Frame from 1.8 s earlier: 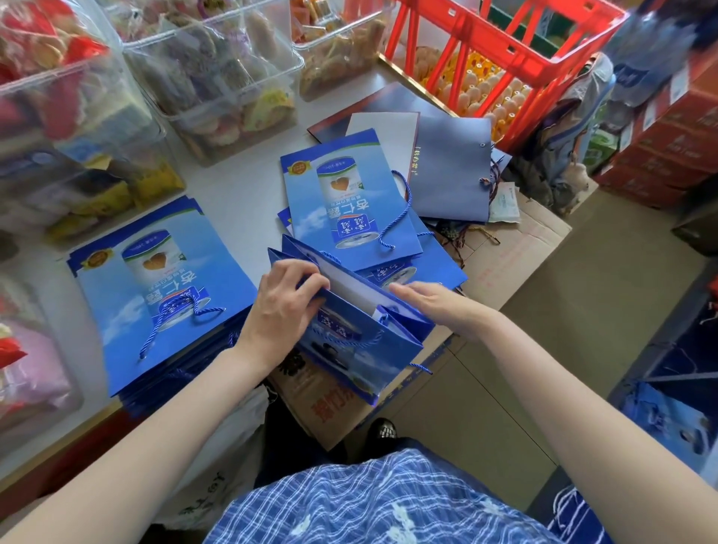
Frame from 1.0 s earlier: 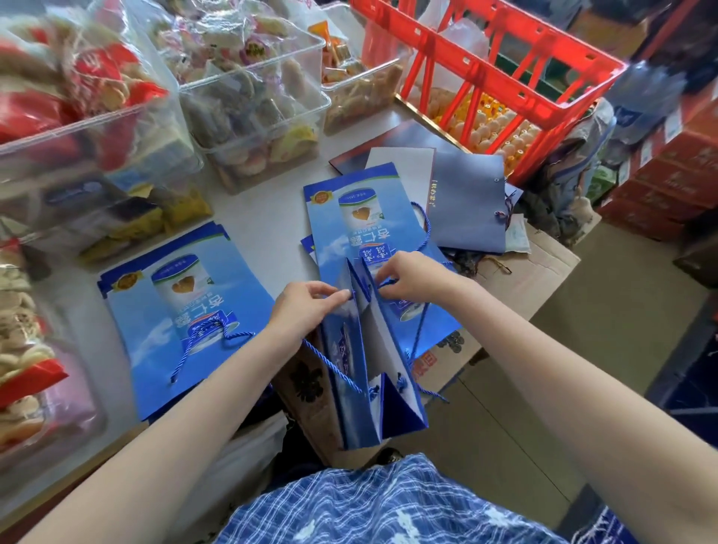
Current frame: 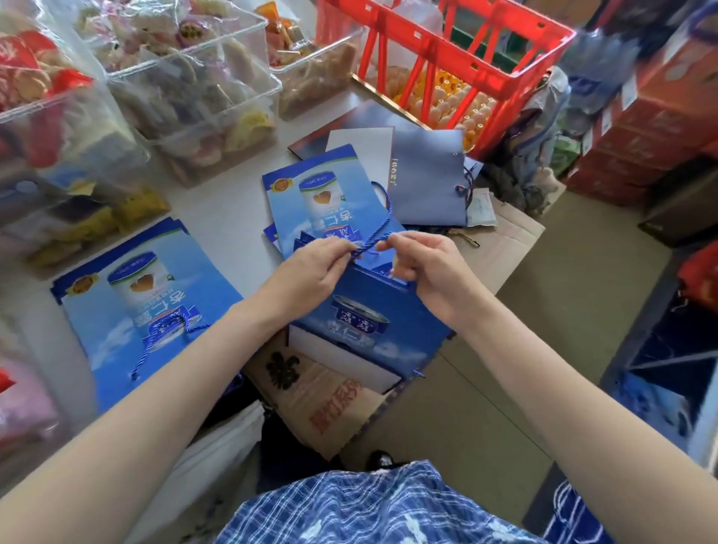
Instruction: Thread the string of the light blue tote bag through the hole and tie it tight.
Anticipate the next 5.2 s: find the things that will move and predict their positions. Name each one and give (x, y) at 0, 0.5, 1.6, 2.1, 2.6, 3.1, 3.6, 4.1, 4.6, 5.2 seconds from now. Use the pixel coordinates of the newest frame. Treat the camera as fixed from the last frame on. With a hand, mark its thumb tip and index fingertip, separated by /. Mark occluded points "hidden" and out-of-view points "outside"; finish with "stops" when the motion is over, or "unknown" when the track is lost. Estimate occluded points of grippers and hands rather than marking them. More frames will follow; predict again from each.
light blue paper tote bag with rope handles: (365, 314) (356, 312) (240, 296) (201, 286) (157, 308) (148, 302) stops
light blue paper tote bag with rope handles: (325, 202) (325, 202) (325, 202) (325, 202) (325, 202) (325, 202) (329, 214) (324, 212) (307, 226) (335, 228)
left hand: (347, 251)/(358, 246) (343, 265)/(341, 254) (224, 348)/(163, 333) (204, 366)/(116, 320) (163, 376)/(92, 368) (178, 346)/(141, 315) (307, 283)/(284, 276) (321, 294)/(320, 298) (282, 271)/(281, 271) (267, 200)/(276, 196)
right hand: (385, 239)/(377, 254) (409, 304)/(414, 274) (279, 332)/(328, 294) (244, 345)/(287, 270) (199, 347)/(229, 287) (240, 308)/(257, 275) (375, 254)/(380, 236) (359, 256)/(369, 266) (352, 250)/(364, 260) (352, 112)/(340, 123)

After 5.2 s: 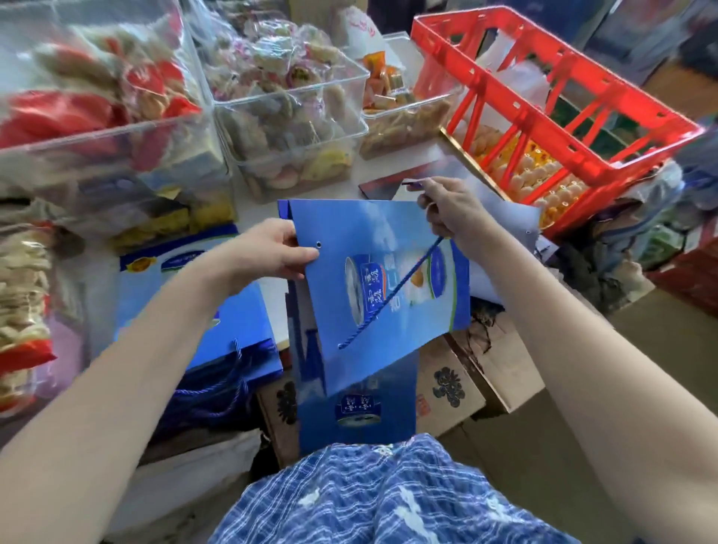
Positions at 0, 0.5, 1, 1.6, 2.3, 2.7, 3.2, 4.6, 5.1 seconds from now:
light blue paper tote bag with rope handles: (379, 286) (403, 300) (411, 296) (415, 305) (494, 330) (503, 349) (488, 348) (470, 350) (477, 369)
left hand: (317, 252)/(326, 251) (371, 254)/(369, 256) (395, 237)/(396, 235) (410, 248)/(413, 245) (523, 303)/(530, 292) (579, 304)/(589, 294) (522, 336)/(530, 330) (480, 305)/(488, 310) (488, 287)/(507, 285)
right hand: (425, 182)/(410, 189) (406, 251)/(403, 248) (410, 256)/(408, 254) (421, 258)/(428, 222) (542, 283)/(548, 266) (612, 287)/(593, 287) (540, 327)/(542, 333) (547, 286)/(526, 290) (513, 301)/(496, 285)

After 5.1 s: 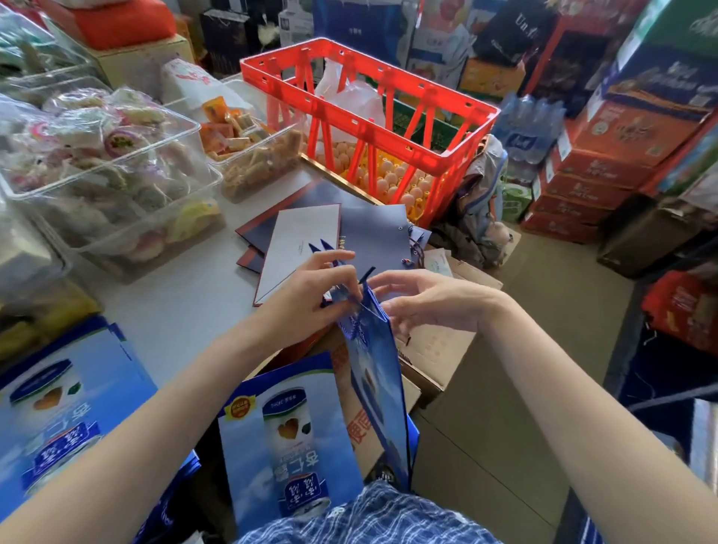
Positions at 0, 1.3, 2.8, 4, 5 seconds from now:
light blue paper tote bag with rope handles: (379, 376) (297, 391) (327, 354) (327, 382) (314, 399)
left hand: (354, 302)/(362, 297) (268, 306)/(274, 308) (295, 306)/(296, 309) (297, 298)/(300, 299) (307, 359)/(300, 335)
right hand: (372, 309)/(360, 297) (325, 321)/(340, 304) (311, 329)/(321, 323) (307, 309)/(317, 308) (301, 342)/(308, 354)

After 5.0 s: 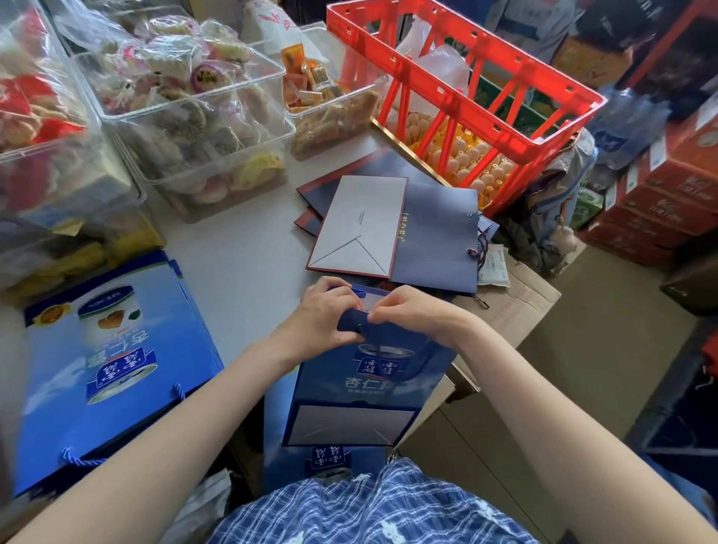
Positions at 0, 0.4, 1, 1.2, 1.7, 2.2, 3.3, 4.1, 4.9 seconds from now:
light blue paper tote bag with rope handles: (365, 376) (359, 379) (359, 375) (358, 375) (367, 397) (453, 390) (462, 420) (363, 379) (388, 412)
left hand: (362, 334)/(358, 308) (348, 342)/(350, 323) (356, 331)/(347, 320) (358, 336)/(354, 320) (357, 348)/(363, 339) (402, 313)/(407, 300) (489, 334)/(488, 349) (387, 318)/(379, 321) (394, 338)/(397, 355)
right hand: (363, 316)/(365, 330) (349, 315)/(360, 322) (354, 309)/(360, 317) (362, 315)/(368, 322) (400, 301)/(404, 308) (477, 313)/(481, 322) (509, 358)/(504, 362) (404, 330)/(411, 324) (417, 312)/(417, 316)

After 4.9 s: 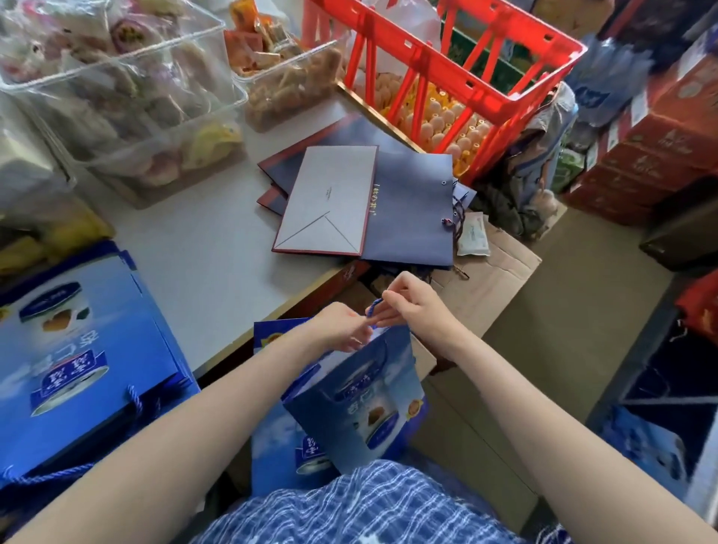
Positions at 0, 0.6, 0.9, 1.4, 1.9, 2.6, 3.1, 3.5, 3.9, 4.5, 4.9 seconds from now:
light blue paper tote bag with rope handles: (361, 398) (351, 400) (332, 382) (329, 376) (321, 381) (311, 384) (306, 387) (308, 388) (302, 391) (289, 389) (310, 374)
left hand: (366, 320)/(370, 338) (353, 320)/(348, 331) (323, 279)/(317, 293) (337, 279)/(334, 286) (344, 291)/(339, 296) (322, 290)/(320, 284) (330, 295)/(326, 290) (329, 284)/(323, 287) (322, 279)/(307, 281) (296, 279)/(295, 299) (344, 291)/(338, 304)
right hand: (387, 292)/(386, 297) (371, 309)/(376, 310) (351, 245)/(358, 247) (367, 265)/(372, 264) (344, 270)/(341, 271) (337, 290)/(327, 289) (331, 294)/(333, 282) (325, 311)/(322, 287) (317, 296)/(316, 278) (319, 285)/(313, 281) (325, 268)/(312, 265)

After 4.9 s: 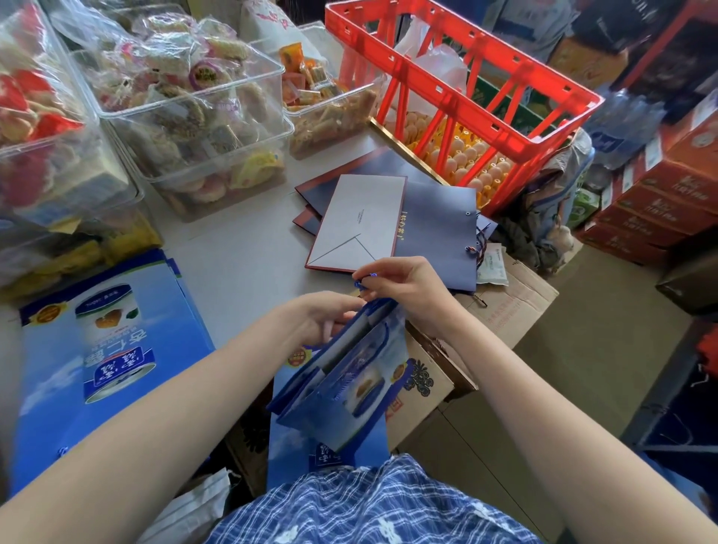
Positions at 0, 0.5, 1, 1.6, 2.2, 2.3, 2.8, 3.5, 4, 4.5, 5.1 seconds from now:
light blue paper tote bag with rope handles: (346, 379) (363, 376) (379, 389) (368, 383) (373, 394) (379, 395) (375, 396) (369, 398) (385, 383) (393, 372) (369, 375)
left hand: (379, 305)/(373, 317) (389, 302)/(388, 315) (366, 299)/(379, 308) (369, 291)/(367, 300) (375, 313)/(375, 314) (377, 314)/(376, 314) (380, 318)/(383, 319) (378, 314)/(376, 311) (382, 302)/(384, 317) (355, 279)/(358, 296) (376, 315)/(355, 296)
right hand: (366, 282)/(355, 279) (382, 279)/(377, 273) (396, 305)/(388, 302) (398, 294)/(395, 288) (385, 298)/(377, 296) (385, 299)/(378, 297) (387, 311)/(378, 305) (382, 322)/(373, 309) (401, 320)/(395, 305) (414, 316)/(407, 290) (401, 314)/(391, 284)

